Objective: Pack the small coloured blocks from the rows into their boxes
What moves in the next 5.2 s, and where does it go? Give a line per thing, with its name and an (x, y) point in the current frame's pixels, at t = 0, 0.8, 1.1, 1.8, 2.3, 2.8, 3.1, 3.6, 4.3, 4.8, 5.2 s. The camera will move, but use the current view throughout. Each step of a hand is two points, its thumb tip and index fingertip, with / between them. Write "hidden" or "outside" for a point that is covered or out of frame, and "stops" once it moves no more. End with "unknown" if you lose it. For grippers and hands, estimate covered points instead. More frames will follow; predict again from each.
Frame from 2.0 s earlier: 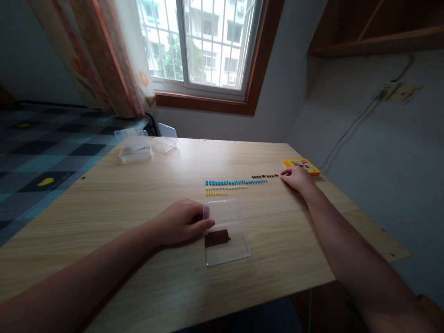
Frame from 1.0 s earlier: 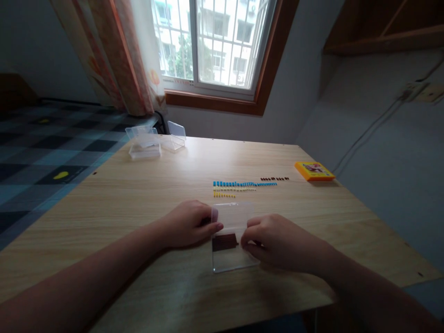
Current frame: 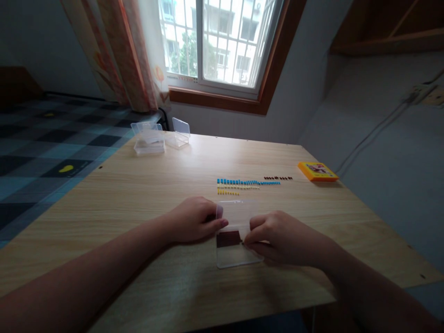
small brown block: (265, 178) (265, 178) (265, 178) (265, 178) (265, 178) (261, 173) (257, 172) (258, 171) (249, 242) (244, 238) (245, 239)
right hand: (255, 246)/(256, 257) (253, 246)/(257, 257) (273, 212)/(268, 216) (272, 168)/(263, 174) (269, 169)/(262, 168) (260, 173)/(258, 173) (257, 174)/(254, 173) (257, 172)/(255, 172) (256, 241)/(249, 248) (249, 238)/(251, 246) (257, 243)/(253, 251)

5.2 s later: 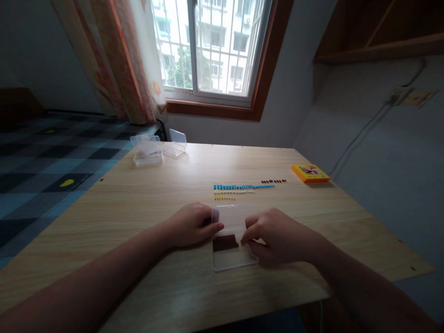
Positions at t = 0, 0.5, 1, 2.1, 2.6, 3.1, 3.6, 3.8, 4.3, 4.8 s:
right hand: (253, 245)/(249, 253) (247, 242)/(248, 250) (247, 241)/(245, 249) (250, 225)/(240, 230) (277, 171)/(271, 169) (265, 179)/(260, 179) (260, 178)/(259, 178) (260, 179)/(259, 179) (258, 179)/(257, 179) (262, 174)/(261, 175)

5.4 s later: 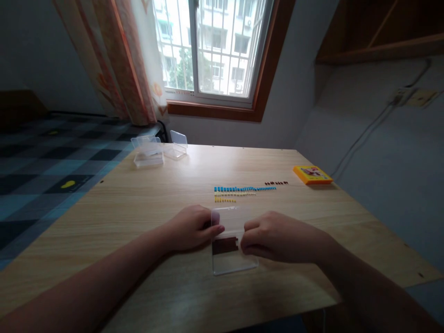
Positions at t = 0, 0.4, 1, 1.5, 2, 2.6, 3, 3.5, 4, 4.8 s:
small brown block: (251, 209) (239, 244) (242, 248) (239, 246) (237, 245) stops
right hand: (248, 249)/(248, 255) (247, 244)/(248, 251) (259, 248)/(246, 255) (257, 247)/(244, 254) (255, 248)/(247, 256) (254, 250)/(245, 258) (255, 249)/(244, 255) (255, 246)/(239, 252) (254, 248)/(244, 257) (298, 163)/(293, 159)

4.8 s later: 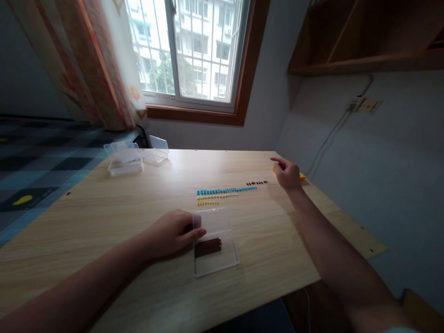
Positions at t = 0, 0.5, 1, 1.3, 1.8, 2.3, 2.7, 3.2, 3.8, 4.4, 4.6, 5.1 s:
small brown block: (266, 182) (269, 181) (269, 182) (252, 208) (227, 248) (227, 248) (225, 249) stops
left hand: (204, 231)/(191, 239) (203, 230)/(191, 239) (204, 231)/(191, 239) (204, 235)/(192, 239) (204, 240)/(191, 241) stops
right hand: (275, 164)/(271, 161) (266, 181)/(269, 180) (267, 178)/(270, 179) (253, 206)/(252, 208) (234, 246)/(231, 255) (240, 245)/(229, 254) (240, 248)/(228, 259) (237, 249)/(225, 258) (237, 249)/(225, 259) (236, 250)/(224, 260) (236, 250)/(222, 260) (238, 250)/(228, 260)

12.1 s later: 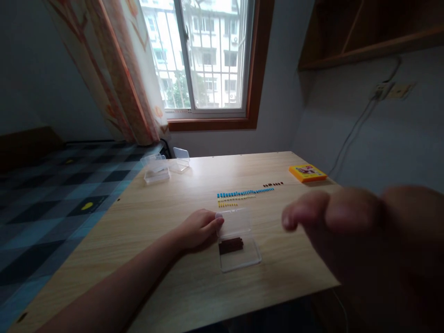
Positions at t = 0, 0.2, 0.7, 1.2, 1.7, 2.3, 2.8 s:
right hand: (345, 251)/(325, 234) (315, 156)/(315, 160) (283, 172)/(284, 170) (278, 178)/(274, 175) (277, 178)/(274, 178) (264, 171)/(266, 172) (261, 183)/(266, 183)

